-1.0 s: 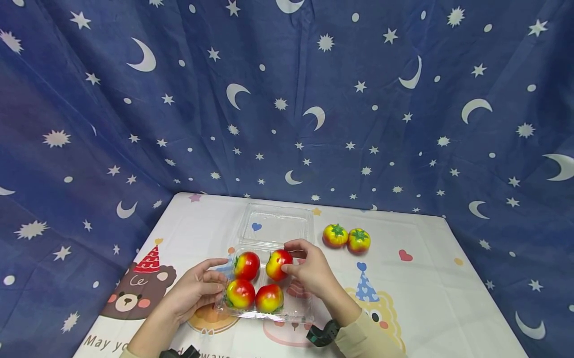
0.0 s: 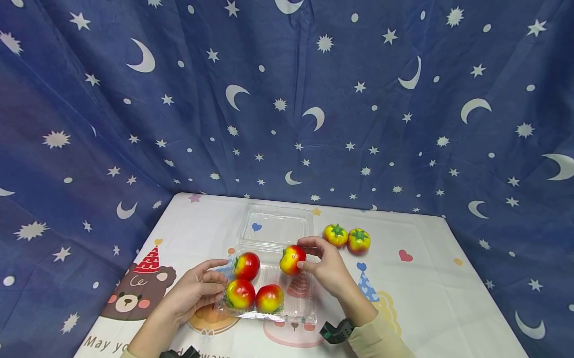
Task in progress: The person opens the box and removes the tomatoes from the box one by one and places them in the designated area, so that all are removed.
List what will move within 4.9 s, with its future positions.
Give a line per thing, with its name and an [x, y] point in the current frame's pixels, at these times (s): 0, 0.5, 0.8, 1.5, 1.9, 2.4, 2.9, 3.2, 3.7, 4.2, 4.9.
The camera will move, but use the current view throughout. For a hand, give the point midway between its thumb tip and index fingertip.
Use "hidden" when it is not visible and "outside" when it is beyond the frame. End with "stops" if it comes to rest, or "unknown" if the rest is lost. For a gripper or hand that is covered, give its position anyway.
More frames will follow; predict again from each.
red and yellow tomato: [292, 261] [302, 256] [309, 253] [326, 252] [329, 254] [328, 259] [330, 260] [331, 260] stops
right hand: [297, 252] [308, 249] [315, 247] [332, 247] [335, 250] [333, 253] [336, 255] stops

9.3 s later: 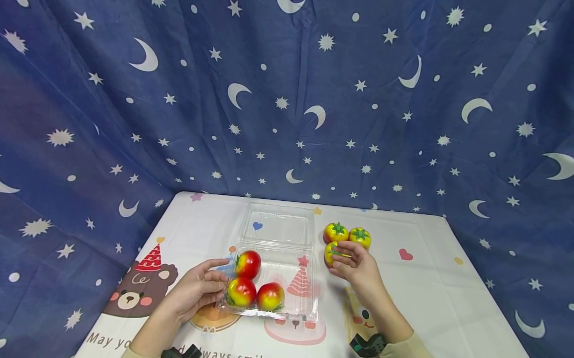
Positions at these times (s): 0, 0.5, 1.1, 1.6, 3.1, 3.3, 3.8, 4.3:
right hand: [334, 253] [325, 254] [311, 257] [296, 263] [273, 283] stops

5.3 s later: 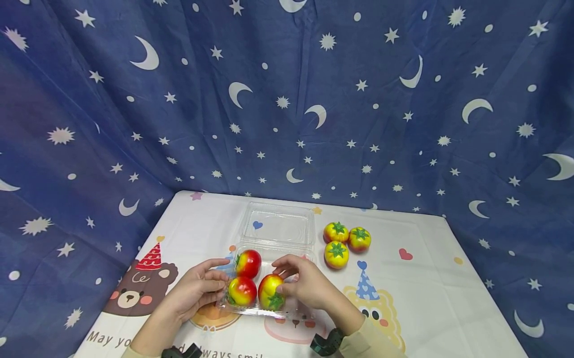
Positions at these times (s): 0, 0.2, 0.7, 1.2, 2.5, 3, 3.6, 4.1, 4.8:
red and yellow tomato: [272, 291] [275, 287] [280, 283] [290, 277] [320, 272] [329, 274] [343, 272] [353, 271] [360, 270]
right hand: [274, 278] [277, 273] [285, 268] [295, 264] [327, 260] [336, 260] [349, 260] [359, 261] [368, 259]

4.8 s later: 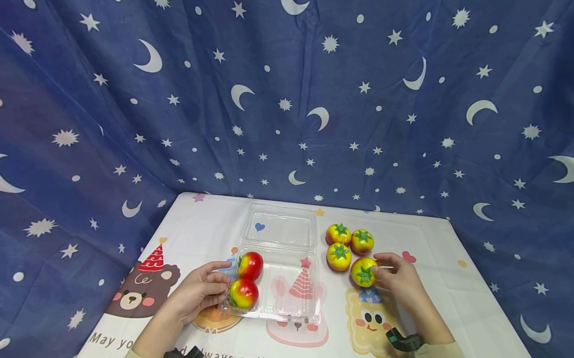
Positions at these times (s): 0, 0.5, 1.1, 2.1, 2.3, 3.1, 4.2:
right hand: [371, 261] [372, 259] [371, 255] [372, 252] [374, 252] [372, 255] [381, 256]

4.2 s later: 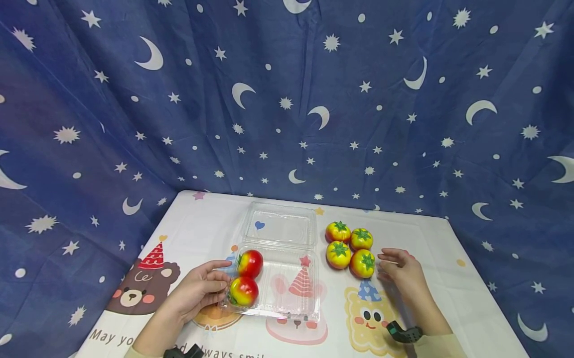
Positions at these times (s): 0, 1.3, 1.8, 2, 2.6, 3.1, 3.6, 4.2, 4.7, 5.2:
right hand: [380, 255] [368, 252] [356, 253] [350, 255] [332, 259] [317, 262] [301, 266] [288, 268] [279, 269] [269, 273]

